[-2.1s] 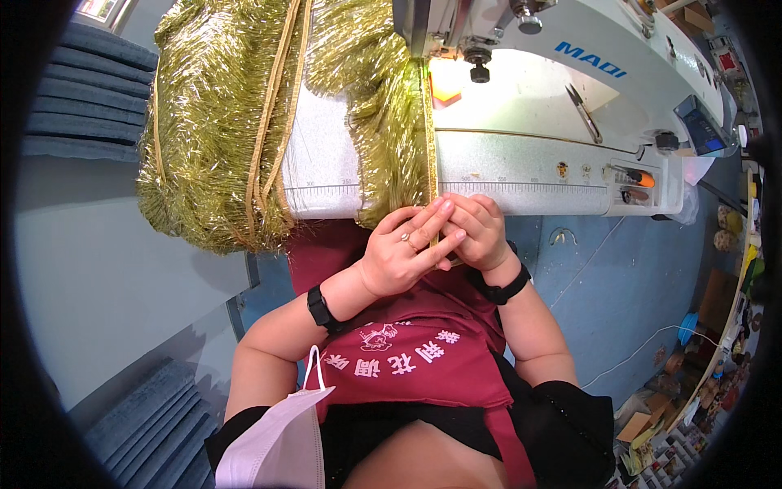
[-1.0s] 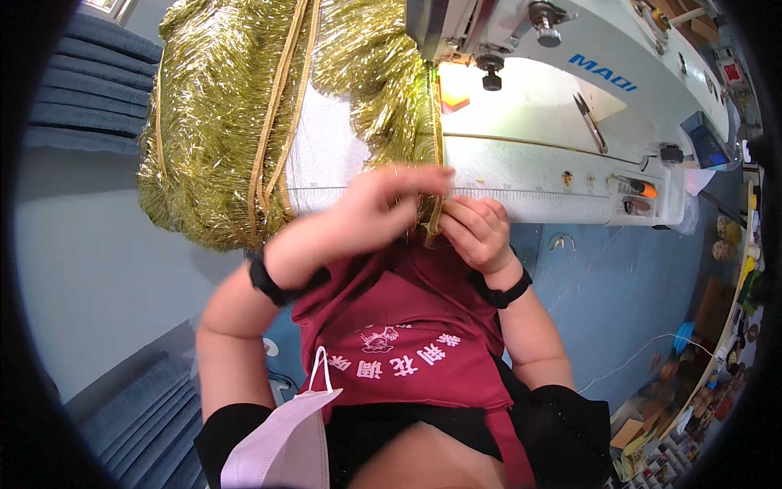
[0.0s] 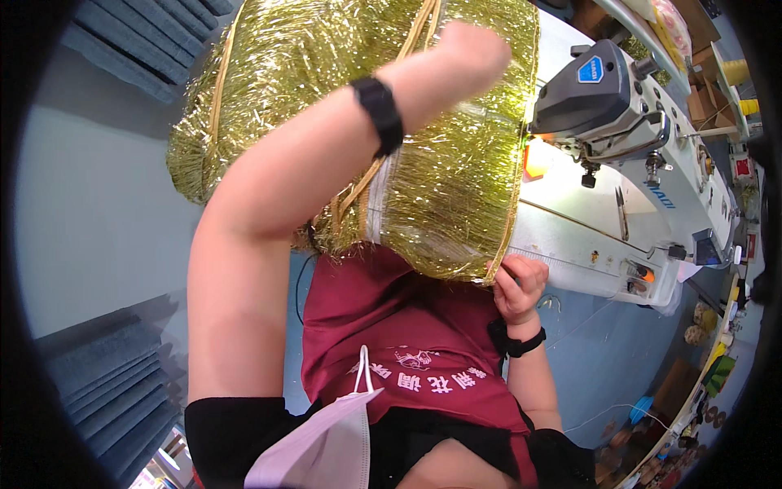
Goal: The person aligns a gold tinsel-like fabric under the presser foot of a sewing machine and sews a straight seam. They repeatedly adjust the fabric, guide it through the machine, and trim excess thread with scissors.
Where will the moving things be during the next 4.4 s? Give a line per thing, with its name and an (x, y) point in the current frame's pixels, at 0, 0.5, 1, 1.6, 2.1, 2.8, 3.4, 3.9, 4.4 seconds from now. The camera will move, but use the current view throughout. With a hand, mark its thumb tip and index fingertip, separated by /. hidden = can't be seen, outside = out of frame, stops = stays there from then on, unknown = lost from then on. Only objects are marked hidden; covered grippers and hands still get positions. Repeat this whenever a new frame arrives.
gold tinsel fringe fabric: (367, 134) (365, 145) (386, 147) (398, 148) (391, 147) (390, 147) stops
left hand: (477, 68)/(480, 67) (478, 235)/(513, 210) (485, 286)/(498, 279) (481, 305)/(489, 292) (486, 299)/(496, 286) (488, 299)/(496, 284) (490, 299)/(497, 284) (491, 297)/(498, 281) (493, 292)/(500, 275)
right hand: (491, 271)/(492, 268) (485, 271)/(479, 259) (486, 284)/(487, 277) (487, 287)/(487, 279) (492, 280)/(491, 272) (491, 276)/(493, 265) (488, 278)/(493, 264) (494, 272)/(494, 260) (497, 267)/(497, 254)

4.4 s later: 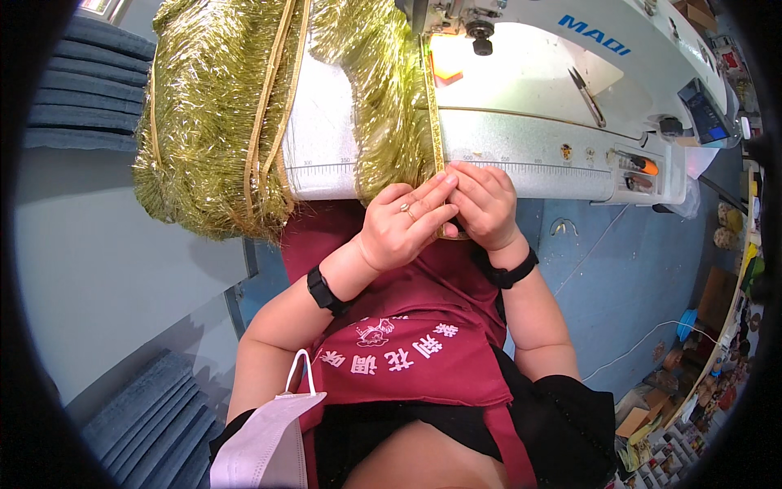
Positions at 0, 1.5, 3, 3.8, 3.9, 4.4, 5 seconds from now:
left hand: (452, 227)/(451, 204) (448, 200)/(444, 158) (436, 185)/(439, 157) (436, 138)/(437, 112) (436, 135)/(436, 110) (430, 136)/(428, 105) (430, 139)/(427, 120)
right hand: (450, 199)/(445, 184) (446, 173)/(443, 158) (442, 185)/(455, 173) (456, 172)/(456, 160) (455, 173)/(455, 160) (449, 179)/(460, 152) (443, 231)/(444, 208)

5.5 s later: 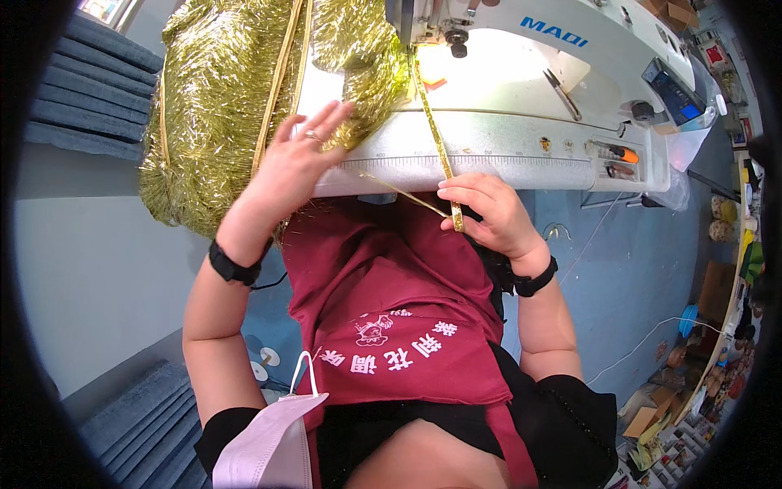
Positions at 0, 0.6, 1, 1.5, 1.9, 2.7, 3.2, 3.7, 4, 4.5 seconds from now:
gold tinsel fringe fabric: (271, 92) (260, 86) (257, 76) (261, 96) (255, 102) (252, 113) (255, 101) (262, 101) (263, 99) (267, 97)
gold sequin ribbon: (440, 144) (440, 140) (433, 136) (443, 138) (421, 138) (434, 135) (430, 120) (434, 125) (425, 124) (424, 130)
left hand: (316, 163)/(332, 159) (370, 62)/(382, 58) (351, 21)/(364, 13) (417, 154)/(425, 122) (391, 119)/(392, 107) (357, 163)/(377, 141) (380, 134)/(392, 103) (397, 137)/(413, 105) stops
right hand: (449, 220)/(443, 199) (454, 210)/(448, 195) (443, 212)/(441, 192) (445, 208)/(454, 184) (426, 216)/(420, 198) (434, 228)/(435, 165) (438, 162)/(436, 147) (447, 154)/(443, 148) (437, 174)/(430, 168) (433, 181)/(424, 173)

